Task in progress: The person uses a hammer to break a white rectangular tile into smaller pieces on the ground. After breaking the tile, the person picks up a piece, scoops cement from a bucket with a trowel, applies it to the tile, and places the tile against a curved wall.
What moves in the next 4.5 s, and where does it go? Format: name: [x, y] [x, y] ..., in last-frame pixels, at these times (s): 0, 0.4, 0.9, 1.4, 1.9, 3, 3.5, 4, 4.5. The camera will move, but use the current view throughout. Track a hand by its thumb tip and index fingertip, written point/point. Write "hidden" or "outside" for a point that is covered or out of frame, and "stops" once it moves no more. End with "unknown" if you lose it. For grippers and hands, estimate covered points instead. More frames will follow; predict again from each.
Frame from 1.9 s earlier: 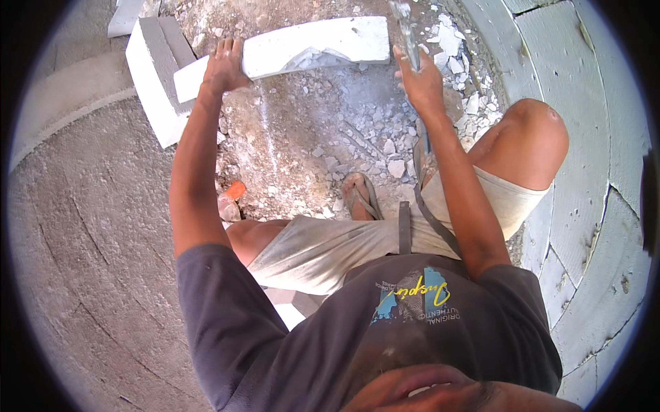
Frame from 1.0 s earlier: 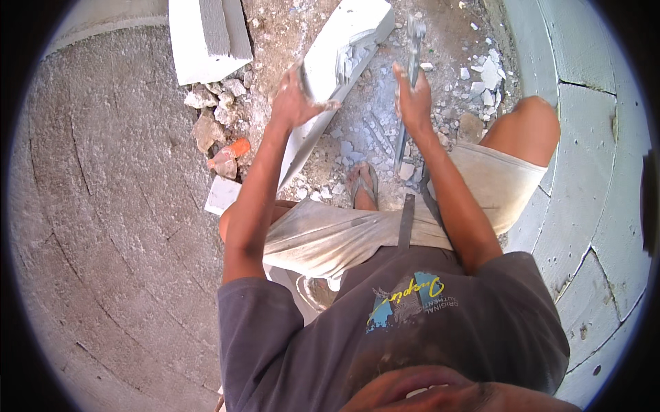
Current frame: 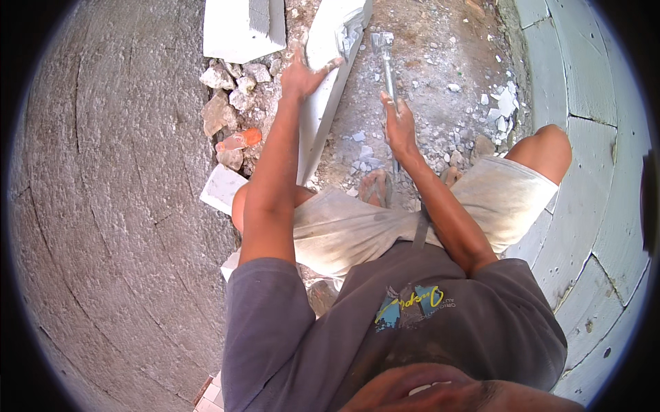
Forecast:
metal-handled hammer: [391, 88] [381, 84] [369, 83] [352, 88] [355, 94] [369, 75] [371, 68] [383, 62] [383, 63]
left hand: [338, 62]/[297, 40] [331, 57]/[299, 43] [326, 57]/[300, 43] stops
right hand: [382, 91]/[382, 98] [367, 79]/[364, 87] [359, 83]/[359, 95] [351, 89]/[350, 100] [351, 88]/[347, 100] [362, 85]/[356, 99] [361, 76]/[353, 91] [373, 75]/[368, 87] [371, 76]/[365, 88]

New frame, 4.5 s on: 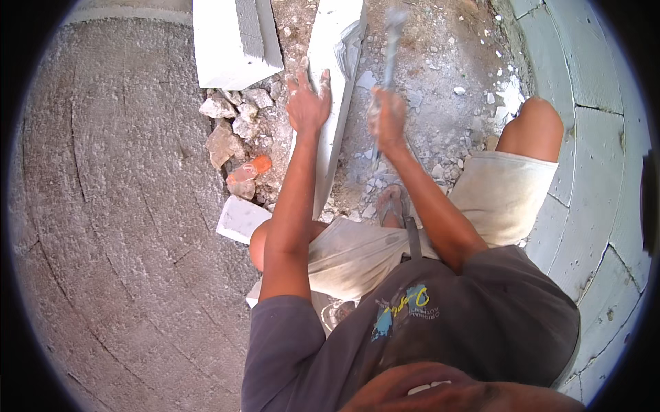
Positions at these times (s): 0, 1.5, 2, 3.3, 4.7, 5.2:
metal-handled hammer: [388, 77] [392, 75] [403, 73] [368, 108] [365, 93] [363, 85]
left hand: [327, 76]/[296, 68] [338, 87]/[295, 69] [344, 88]/[295, 67] [343, 93]/[297, 68] [328, 84]/[294, 68] [327, 85]/[289, 66]
right hand: [377, 92]/[372, 106] [374, 99]/[377, 110] [385, 96]/[383, 99] [355, 110]/[358, 116] [364, 85]/[360, 92] [384, 65]/[367, 80]

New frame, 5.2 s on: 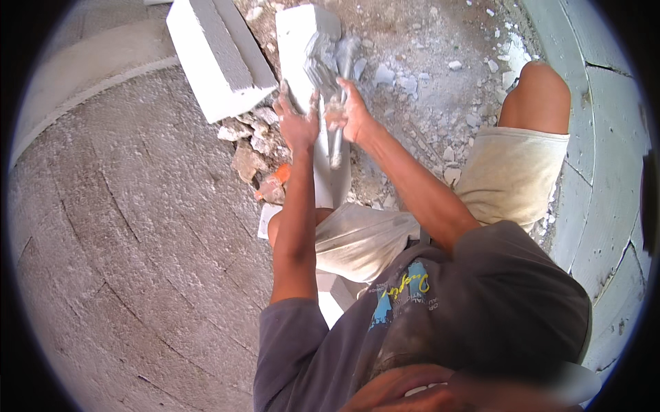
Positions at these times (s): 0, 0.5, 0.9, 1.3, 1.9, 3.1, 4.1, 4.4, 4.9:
metal-handled hammer: [342, 95] [343, 99] [374, 85] [429, 46] [355, 109] [407, 43] [423, 64] [363, 80] [378, 72]
left hand: [316, 96]/[277, 88] [317, 96]/[279, 87] [325, 94]/[283, 89] [327, 94]/[289, 84] [326, 94]/[285, 86] [314, 91]/[283, 87] [311, 89]/[290, 83] [307, 89]/[286, 83] [306, 92]/[282, 86]
right hand: [358, 68]/[345, 88] [347, 77]/[342, 96] [372, 65]/[364, 81] [388, 49]/[380, 67] [353, 95]/[352, 106] [368, 77]/[378, 85] [361, 88]/[368, 97] [357, 100]/[362, 109] [367, 96]/[369, 98]

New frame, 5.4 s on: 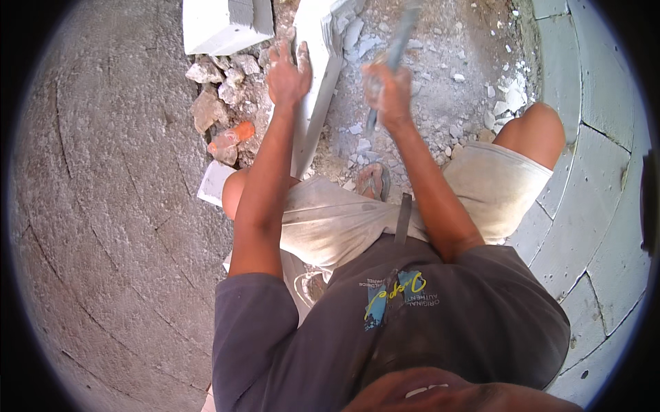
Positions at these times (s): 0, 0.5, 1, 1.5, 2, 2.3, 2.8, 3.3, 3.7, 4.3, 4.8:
long white notched block: [320, 60] [319, 61] [319, 63] [319, 64] [317, 59] [317, 56] [319, 58] [217, 109] [186, 104] [218, 115] [214, 120]
metal-handled hammer: [392, 57] [403, 55] [431, 54] [444, 67] [400, 60] [384, 94] [454, 142] [475, 288] [476, 302] [505, 85] [381, 30]
left hand: [306, 49]/[281, 38] [305, 52]/[279, 41] [306, 50]/[280, 37] [305, 51]/[278, 42] [304, 47]/[278, 40] [311, 38]/[273, 32] outside [208, 106]/[142, 65] [215, 175]/[141, 187] [137, 135]/[152, 143] [139, 131]/[153, 152]
right hand: [369, 75]/[372, 80] [375, 78]/[373, 85] [384, 74]/[383, 85] [372, 82]/[372, 91] [363, 80]/[362, 85] [374, 103]/[372, 108] [443, 153]/[437, 162] [462, 299]/[455, 309] [450, 324]/[442, 312] [433, 323]/[343, 299] [259, 209]/[242, 207]

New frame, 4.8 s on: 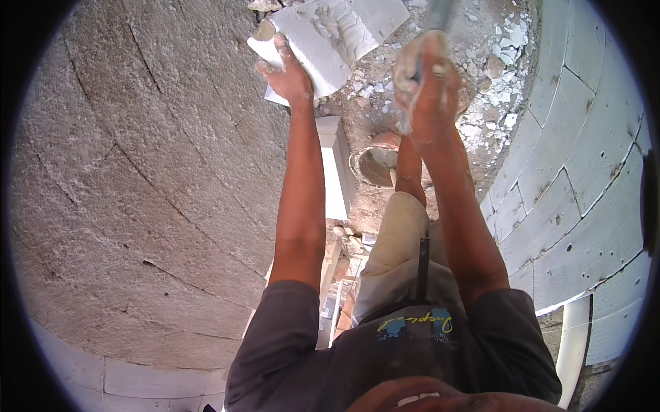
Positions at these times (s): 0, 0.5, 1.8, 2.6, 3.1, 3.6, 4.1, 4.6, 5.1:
long white notched block: [325, 36] [325, 36] [332, 33] [331, 37] [337, 36] stops
metal-handled hammer: [435, 26] [454, 27] [357, 52] [375, 34] [392, 30] [371, 30] [445, 26] [488, 33] [408, 58]
left hand: [281, 39]/[262, 57] [286, 40]/[266, 58] [297, 34]/[267, 60] [300, 32]/[278, 57] [308, 26]/[271, 61] [308, 24]/[281, 56] [303, 25]/[279, 55] [295, 28]/[276, 53] [297, 27]/[269, 59]
right hand: [404, 65]/[382, 70] [405, 55]/[388, 71] [361, 55]/[371, 83] [380, 50]/[382, 72] [380, 49]/[375, 45] [385, 49]/[388, 52] [442, 36]/[427, 63] [438, 62]/[409, 83] [411, 62]/[396, 88]

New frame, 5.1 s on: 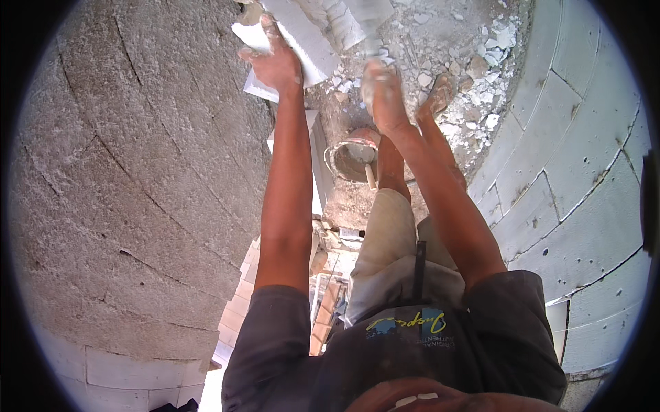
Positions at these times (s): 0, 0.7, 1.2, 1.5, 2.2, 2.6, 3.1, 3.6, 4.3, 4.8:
metal-handled hammer: [375, 54] [447, 27] [353, 54] [417, 46] [418, 38] [389, 39] [356, 38] [389, 34] [414, 56] [357, 62]
left hand: [269, 22]/[244, 53] [275, 20]/[251, 48] [276, 21]/[250, 52] [277, 17]/[252, 46] [274, 17]/[252, 47] [278, 16]/[252, 48] [280, 14]/[255, 46] [286, 17]/[251, 50] [264, 21]/[243, 49] [270, 20]/[239, 49]
right hand: [377, 58]/[363, 84] [398, 61]/[372, 74] [363, 67]/[360, 78] [381, 77]/[362, 72] [382, 70]/[367, 81] [372, 59]/[360, 66] [366, 58]/[365, 62] [370, 49]/[366, 56] [385, 76]/[370, 95] [364, 81]/[369, 107]

